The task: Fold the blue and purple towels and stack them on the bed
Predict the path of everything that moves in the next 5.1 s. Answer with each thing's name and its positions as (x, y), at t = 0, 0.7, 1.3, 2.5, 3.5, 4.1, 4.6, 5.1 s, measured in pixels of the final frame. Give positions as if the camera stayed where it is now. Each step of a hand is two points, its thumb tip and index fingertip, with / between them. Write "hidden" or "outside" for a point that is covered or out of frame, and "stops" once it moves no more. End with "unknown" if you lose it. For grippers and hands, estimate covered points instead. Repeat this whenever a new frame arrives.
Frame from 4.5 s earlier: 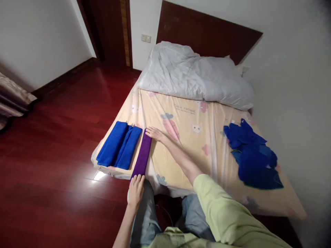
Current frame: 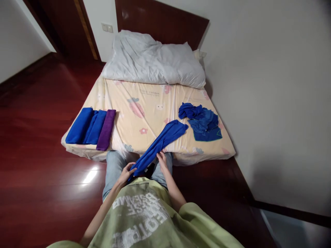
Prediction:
long blue towel: (158, 145) (158, 145) (160, 142) (128, 176) (101, 178) (115, 167) (134, 165) (139, 157)
left hand: (137, 168)/(136, 164) (142, 173)/(143, 165) (134, 173)/(142, 167) (81, 171)/(83, 164) (59, 195)/(68, 184) (63, 186)/(65, 182) unknown
right hand: (158, 154)/(158, 151) (140, 169)/(142, 167) unknown

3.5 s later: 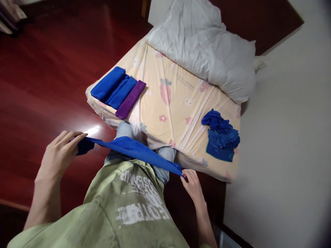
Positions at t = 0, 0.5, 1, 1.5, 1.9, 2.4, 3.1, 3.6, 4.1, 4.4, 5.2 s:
long blue towel: (134, 150) (144, 151) (147, 149) (159, 143) (171, 139) (175, 140) (182, 140) (169, 150) (213, 115) (188, 116) (169, 125)
left hand: (78, 141)/(86, 134) (83, 135)/(85, 131) unknown
right hand: (183, 175)/(180, 176) (205, 178)/(202, 175) (212, 177)/(209, 174) (222, 173)/(219, 172) (241, 178)/(236, 174) (243, 179)/(238, 174) (244, 189)/(240, 183) (241, 175)/(236, 172) (268, 159)/(263, 154) (226, 154)/(221, 154) (202, 140)/(201, 139)

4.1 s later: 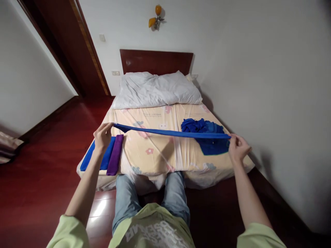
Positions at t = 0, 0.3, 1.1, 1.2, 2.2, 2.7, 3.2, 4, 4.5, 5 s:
long blue towel: (170, 134) (163, 141) (159, 155) (159, 156) (160, 152) stops
left hand: (111, 127)/(114, 125) (119, 155)/(123, 152) (130, 148)/(131, 148) (130, 144)/(132, 144) (141, 144)/(140, 139) (134, 184)/(135, 179) (164, 171)/(164, 173) (166, 179)/(164, 183) unknown
right hand: (231, 138)/(228, 135) (210, 152)/(209, 153) (193, 150)/(193, 149) (192, 146)/(192, 146) (188, 144)/(190, 140) (193, 181)/(195, 177) (172, 192)/(177, 184) (173, 192)/(177, 183) (173, 191)/(176, 184) (163, 168)/(163, 170)

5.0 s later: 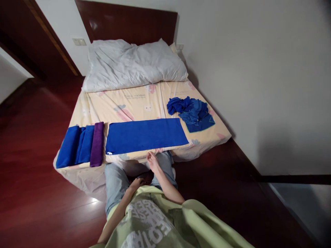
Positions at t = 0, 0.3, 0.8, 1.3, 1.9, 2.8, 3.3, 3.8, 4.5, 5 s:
long blue towel: (146, 136) (146, 136) (146, 136) (147, 136) (148, 134) (141, 114) (134, 123) (136, 164) (129, 109) (137, 135)
left hand: (145, 183)/(146, 185) (148, 180)/(147, 183) (145, 128)/(148, 128) (148, 121)/(149, 120) (148, 119)/(149, 118) (110, 93)/(107, 91) (94, 111)/(93, 106) (93, 165)/(98, 162) (90, 107)/(91, 103) (124, 153)/(123, 152)
right hand: (150, 152)/(150, 153) (150, 149)/(150, 149) (151, 149)/(151, 150) (151, 150)/(150, 149) (152, 149)/(151, 149) (176, 100)/(174, 105) (169, 104)/(169, 108) (172, 140)/(180, 146) (161, 96)/(164, 101) (154, 144)/(156, 147)

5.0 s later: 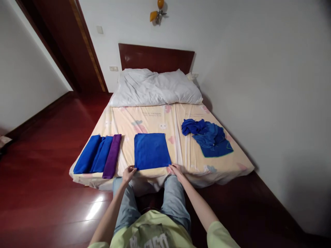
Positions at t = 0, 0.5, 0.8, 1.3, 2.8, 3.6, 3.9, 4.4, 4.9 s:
left hand: (137, 167)/(136, 166) (135, 168)/(135, 169) (139, 152)/(137, 153) (140, 134)/(139, 135) (159, 130)/(160, 130) (137, 166)/(136, 167) (132, 169)/(133, 170) (134, 169)/(133, 172) (137, 162)/(139, 158)

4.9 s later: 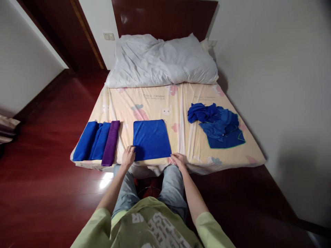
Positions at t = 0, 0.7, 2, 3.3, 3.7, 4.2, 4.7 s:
left hand: (135, 152)/(137, 148) (145, 130)/(140, 121) (131, 172)/(133, 165) (132, 162)/(136, 160) (130, 163)/(137, 157) (130, 160)/(136, 155) (133, 152)/(134, 151)
right hand: (170, 154)/(172, 156) (170, 152)/(171, 155) (170, 153)/(172, 156) (168, 162)/(166, 161) (169, 162)/(163, 155) (171, 159)/(166, 153) (171, 153)/(169, 152)

